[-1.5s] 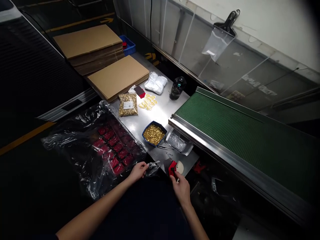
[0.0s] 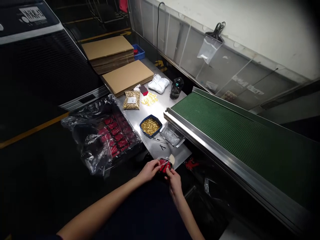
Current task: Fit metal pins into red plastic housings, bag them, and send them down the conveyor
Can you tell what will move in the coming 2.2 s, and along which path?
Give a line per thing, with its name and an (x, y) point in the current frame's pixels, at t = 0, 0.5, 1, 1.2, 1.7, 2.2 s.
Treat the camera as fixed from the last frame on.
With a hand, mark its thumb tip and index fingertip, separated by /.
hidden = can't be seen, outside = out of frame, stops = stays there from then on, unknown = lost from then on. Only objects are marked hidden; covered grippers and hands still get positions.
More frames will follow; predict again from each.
small clear plastic bag: (165, 164) (170, 165) (168, 183) (162, 182) (155, 174) (113, 162)
red plastic housing: (165, 166) (170, 165) (166, 184) (161, 183) (155, 176) (114, 165)
left hand: (162, 166)/(161, 168) (170, 176)/(171, 177) (171, 181)/(173, 166) (161, 175)/(168, 166) (149, 177)/(159, 165) (107, 156)/(121, 157)
right hand: (166, 168)/(164, 167) (173, 169)/(171, 168) (173, 181)/(167, 181) (171, 191)/(168, 190) (162, 177)/(159, 177) (120, 159)/(122, 155)

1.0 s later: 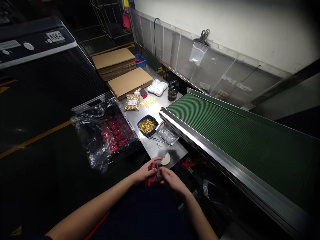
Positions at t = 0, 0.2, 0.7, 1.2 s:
small clear plastic bag: (155, 173) (150, 173) (143, 164) (107, 152)
red plastic housing: (154, 175) (149, 174) (143, 166) (105, 153)
left hand: (157, 171)/(162, 159) (148, 165)/(158, 159) (138, 167)/(149, 158) (102, 146)/(115, 149)
right hand: (160, 171)/(156, 173) (157, 181)/(154, 180) (149, 166)/(146, 167) (113, 150)/(116, 147)

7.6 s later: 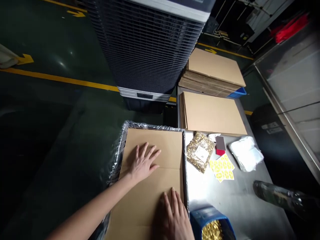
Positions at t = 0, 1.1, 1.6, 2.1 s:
brown cardboard sheet: (149, 183) (148, 176) (150, 171) (148, 172)
left hand: (158, 164)/(161, 150) (155, 150)/(157, 142) (155, 151)/(153, 141) (155, 157)/(153, 145)

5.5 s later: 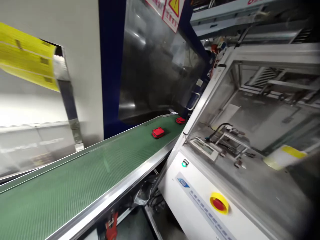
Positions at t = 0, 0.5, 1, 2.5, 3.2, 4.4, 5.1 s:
red plastic housing: (158, 133) (156, 132) (134, 143) hidden hidden hidden hidden
right hand: (130, 231)/(130, 227) (158, 129)/(161, 129) (139, 146)/(141, 146) outside outside outside outside

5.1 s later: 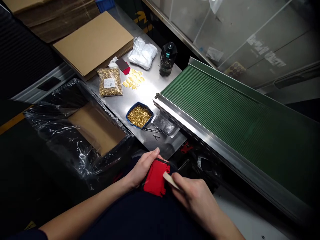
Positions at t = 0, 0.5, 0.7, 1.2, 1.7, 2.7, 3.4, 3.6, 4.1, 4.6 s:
red plastic housing: (157, 177) (155, 179) (155, 179) (156, 181) (155, 179) (155, 180) (146, 173) (145, 172) (149, 167) (144, 161)
beige half-round pad: (171, 181) (167, 179) (164, 178) (167, 177) (165, 180) (166, 178) (166, 145) stops
left hand: (158, 148)/(164, 161) (157, 150)/(163, 163) (158, 151)/(163, 163) (159, 152)/(164, 164) (160, 152)/(163, 164) (161, 154)/(163, 164) (150, 169)/(151, 151) (149, 166)/(148, 153) (152, 164)/(151, 151) (132, 140)/(153, 150)
right hand: (169, 187)/(171, 191) (166, 188)/(168, 191) (165, 189)/(169, 193) (166, 186)/(169, 190) (167, 190)/(173, 195) (171, 189)/(171, 188) (165, 144)/(167, 142) (163, 148)/(162, 147) (165, 161)/(160, 154) (152, 173)/(142, 172)

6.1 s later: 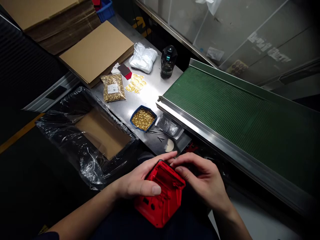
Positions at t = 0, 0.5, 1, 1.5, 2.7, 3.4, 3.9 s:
red plastic housing: (160, 194) (158, 194) (160, 194) (160, 193) (147, 193) (143, 187) (154, 196)
small metal clipper: (161, 139) (161, 139) (161, 139) (161, 139) (161, 139) (177, 144) (163, 171)
left hand: (162, 190)/(175, 154) (159, 190)/(176, 155) (160, 189)/(176, 156) (162, 188)/(177, 156) (134, 191)/(161, 158) (130, 180)/(155, 160) (154, 191)/(174, 164)
right hand: (178, 168)/(174, 165) (183, 176)/(176, 170) (186, 176)/(180, 172) (189, 169)/(182, 165) (180, 150)/(175, 153) (173, 149)/(173, 143) (175, 185)/(165, 168)

